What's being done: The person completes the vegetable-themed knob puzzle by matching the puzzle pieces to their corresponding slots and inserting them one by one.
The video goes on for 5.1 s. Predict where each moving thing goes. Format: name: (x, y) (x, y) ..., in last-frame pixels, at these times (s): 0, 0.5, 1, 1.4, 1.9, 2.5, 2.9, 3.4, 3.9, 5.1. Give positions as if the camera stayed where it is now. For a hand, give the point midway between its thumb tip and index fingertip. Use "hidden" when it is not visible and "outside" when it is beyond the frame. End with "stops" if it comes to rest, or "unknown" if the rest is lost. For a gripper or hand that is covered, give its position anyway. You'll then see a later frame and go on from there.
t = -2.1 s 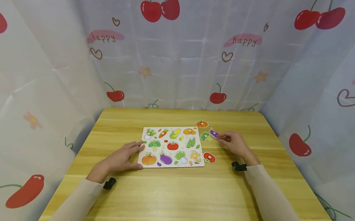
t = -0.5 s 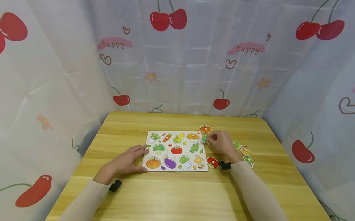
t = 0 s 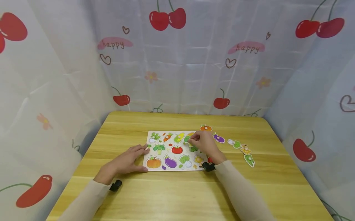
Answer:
green broccoli puzzle piece: (189, 140) (175, 143) (165, 146) (160, 148) stops
right hand: (191, 141) (177, 144) (168, 147) (162, 149) (159, 148) (160, 148) (162, 149) (172, 146) (186, 146) (215, 161)

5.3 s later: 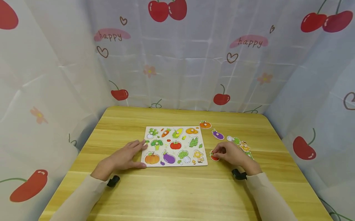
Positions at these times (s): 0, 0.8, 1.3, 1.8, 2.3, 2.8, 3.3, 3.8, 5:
red tomato puzzle piece: (215, 156) (215, 153) (214, 152) (207, 145) (193, 144) (181, 144) (176, 145) stops
right hand: (215, 155) (215, 153) (215, 151) (208, 146) (194, 144) (182, 144) (178, 144) stops

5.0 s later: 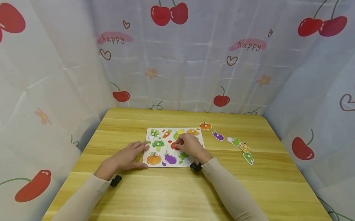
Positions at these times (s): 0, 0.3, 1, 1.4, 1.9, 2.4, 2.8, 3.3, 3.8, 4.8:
right hand: (176, 146) (176, 146) (176, 147) (176, 147) (179, 147) (185, 147) (193, 146) (207, 145) (223, 146) (252, 154)

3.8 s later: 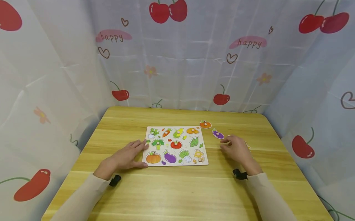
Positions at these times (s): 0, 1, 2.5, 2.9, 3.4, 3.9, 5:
green pea pod puzzle piece: (249, 156) (251, 155) (259, 153) (260, 152) (255, 149) (242, 145) (215, 141)
right hand: (222, 145) (252, 153) (265, 154) (267, 153) (260, 150) (246, 146) (219, 141)

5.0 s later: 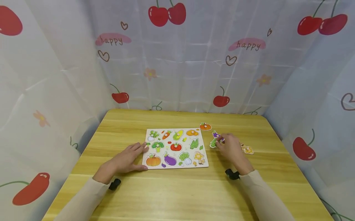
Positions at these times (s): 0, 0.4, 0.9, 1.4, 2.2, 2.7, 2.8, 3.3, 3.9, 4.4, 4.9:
green pea pod puzzle piece: (215, 142) (209, 142) (201, 144) (196, 143) stops
right hand: (218, 142) (212, 142) (204, 142) (199, 142) (196, 143) stops

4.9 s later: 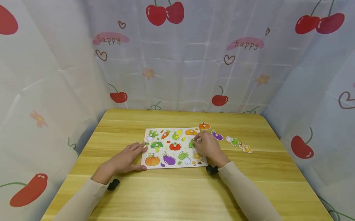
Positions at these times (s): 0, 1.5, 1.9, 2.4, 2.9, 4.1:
orange pumpkin puzzle piece: (204, 126) (204, 126) (203, 127) (205, 126) (207, 126) (189, 135)
right hand: (195, 142) (204, 126) (205, 127) (207, 126) (209, 126) (190, 136)

